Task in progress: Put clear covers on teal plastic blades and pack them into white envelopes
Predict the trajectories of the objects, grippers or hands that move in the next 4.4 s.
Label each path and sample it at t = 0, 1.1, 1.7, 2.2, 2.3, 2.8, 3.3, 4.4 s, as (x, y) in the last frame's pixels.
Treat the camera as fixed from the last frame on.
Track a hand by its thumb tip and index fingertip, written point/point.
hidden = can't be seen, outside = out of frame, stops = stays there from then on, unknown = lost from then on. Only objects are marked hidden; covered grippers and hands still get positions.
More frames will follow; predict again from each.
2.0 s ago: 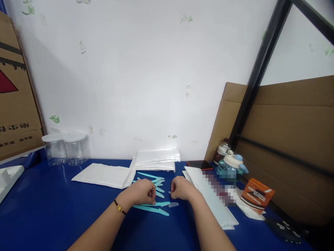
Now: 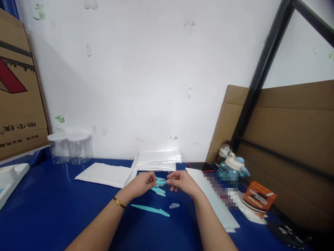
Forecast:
teal plastic blade: (151, 209) (158, 178) (158, 180) (159, 181) (159, 182) hidden hidden hidden
clear blade cover: (174, 206) (171, 185) (168, 181) (165, 181) (164, 182) hidden hidden hidden
bunch of teal plastic blades: (159, 189) (159, 189) (159, 189) (159, 189) (159, 189) (156, 186) (165, 181) (180, 174)
left hand: (156, 184)/(155, 185) (157, 178)/(155, 185) (158, 180)/(152, 186) (159, 182)/(156, 188) (160, 184)/(158, 186) (153, 197)/(153, 180) (152, 189)/(154, 180) (170, 181)/(172, 180)
right hand: (168, 184)/(168, 182) (173, 184)/(172, 185) (171, 179)/(170, 179) (168, 180)/(167, 181) (167, 183)/(166, 184) (169, 182)/(171, 183) (173, 167)/(172, 168) (164, 173)/(176, 152)

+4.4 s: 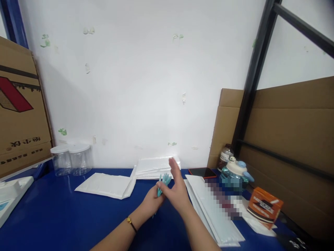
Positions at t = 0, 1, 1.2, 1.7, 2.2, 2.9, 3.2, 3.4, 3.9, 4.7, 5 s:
bunch of teal plastic blades: (162, 187) (155, 191) (155, 190) (157, 200) (150, 200) (155, 210) (149, 210) (146, 210) (150, 195) hidden hidden
white padded envelope: (106, 184) (110, 186) (109, 187) (123, 199) (125, 201) (125, 207) (125, 207) (121, 208) (131, 203) (139, 205) (146, 250)
left hand: (168, 190)/(170, 189) (111, 209)/(122, 174) (108, 208)/(125, 175) (131, 215)/(139, 194) (137, 215)/(144, 196) (143, 225)/(146, 199) (144, 228)/(147, 199) (146, 224)/(148, 197) (147, 180)/(145, 184) (139, 163)/(139, 155) (143, 175)/(148, 176)
right hand: (160, 183)/(171, 160) (159, 199)/(161, 200) (159, 199)/(157, 202) (170, 201)/(165, 201) (157, 195)/(154, 194) (163, 195)/(167, 184) (163, 184)/(158, 182) (161, 183)/(156, 179) (155, 196)/(156, 198) (162, 166)/(160, 157) (175, 175)/(167, 174)

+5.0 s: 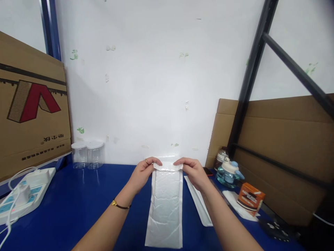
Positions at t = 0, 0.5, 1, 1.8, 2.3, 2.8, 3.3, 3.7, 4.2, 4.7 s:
white padded envelope: (166, 204) (190, 196) (180, 193) (203, 194) (170, 184) (143, 180) (123, 178) stops
stack of white envelopes: (199, 202) (199, 202) (199, 202) (202, 201) (166, 191) (146, 186) (124, 180) stops
white padded envelope: (162, 161) (162, 161) (162, 161) (162, 161) (162, 161) (162, 161) (161, 161) (168, 168) (170, 170) (159, 178)
left hand: (157, 164)/(160, 166) (163, 175)/(161, 164) (169, 158)/(172, 157) (200, 189)/(196, 188) (169, 183)/(164, 179) unknown
right hand: (180, 166)/(175, 165) (176, 177)/(175, 177) (185, 203)/(179, 193) (210, 199)/(210, 193) (186, 200)/(184, 192) (183, 179)/(184, 176) (175, 157)/(176, 156) (180, 156)/(179, 155) (184, 177)/(180, 173) (178, 180)/(176, 180)

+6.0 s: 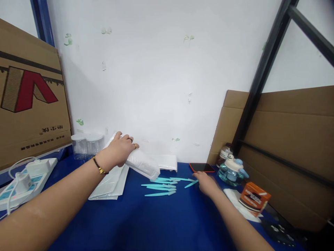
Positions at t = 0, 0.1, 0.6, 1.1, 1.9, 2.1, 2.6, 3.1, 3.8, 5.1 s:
white padded envelope: (135, 160) (141, 159) (151, 175) (147, 176) (184, 176) (184, 180) (200, 189) (197, 187) stops
bunch of teal plastic blades: (164, 186) (164, 186) (168, 190) (162, 190) (156, 185) (156, 185) (160, 190) (163, 192) (160, 188) (157, 188)
left hand: (124, 159)/(138, 150) (123, 164)/(139, 149) (138, 186)/(147, 164) (144, 187)/(147, 167) (187, 176)/(188, 172) (177, 163)/(188, 166) (169, 182)/(173, 175) (165, 182)/(164, 178) (158, 195)/(160, 183) (154, 184)/(154, 184)
right hand: (201, 184)/(193, 179) (203, 184)/(196, 183) (180, 192)/(176, 192) (176, 192)/(173, 191) (189, 176)/(187, 167) unknown

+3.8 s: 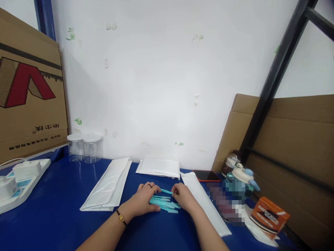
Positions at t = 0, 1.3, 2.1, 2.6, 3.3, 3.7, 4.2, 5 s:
bunch of teal plastic blades: (163, 202) (158, 204) (153, 207) stops
left hand: (160, 207)/(162, 193) (155, 194)/(155, 194) (155, 196)/(154, 195) (153, 188)/(153, 191) (155, 195)/(153, 193) (152, 188)/(152, 187) (159, 197)/(158, 197) (149, 191)/(148, 188)
right hand: (176, 194)/(173, 193) (169, 191)/(168, 194) (167, 196)/(166, 197) (174, 190)/(173, 192) (165, 198)/(165, 198) (180, 189)/(179, 190) (179, 208)/(179, 206) (178, 193)/(179, 192)

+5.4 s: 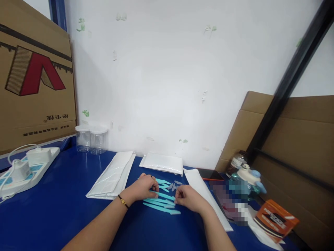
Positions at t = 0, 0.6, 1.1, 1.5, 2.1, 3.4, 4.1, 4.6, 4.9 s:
teal plastic blade: (161, 208) (161, 208) (161, 208) (161, 208) (161, 208) (161, 208) (157, 200) (159, 187) (159, 189)
clear blade cover: (176, 212) (176, 212) (176, 212) (176, 212) (176, 212) (176, 212) (179, 202) (174, 191) (173, 192)
left hand: (158, 196)/(157, 194) (150, 188)/(150, 183) (154, 194)/(154, 195) (154, 189)/(153, 185) (153, 192)/(153, 192) (156, 175)/(153, 176) (155, 200)/(154, 198) (155, 189)/(155, 190) (155, 190)/(154, 190)
right hand: (177, 201)/(177, 201) (181, 192)/(181, 191) (174, 200)/(175, 200) (181, 192)/(181, 193) (177, 196)/(178, 196) (187, 177)/(187, 180) (183, 206)/(179, 203) (178, 196)/(175, 190) (178, 195)/(174, 187)

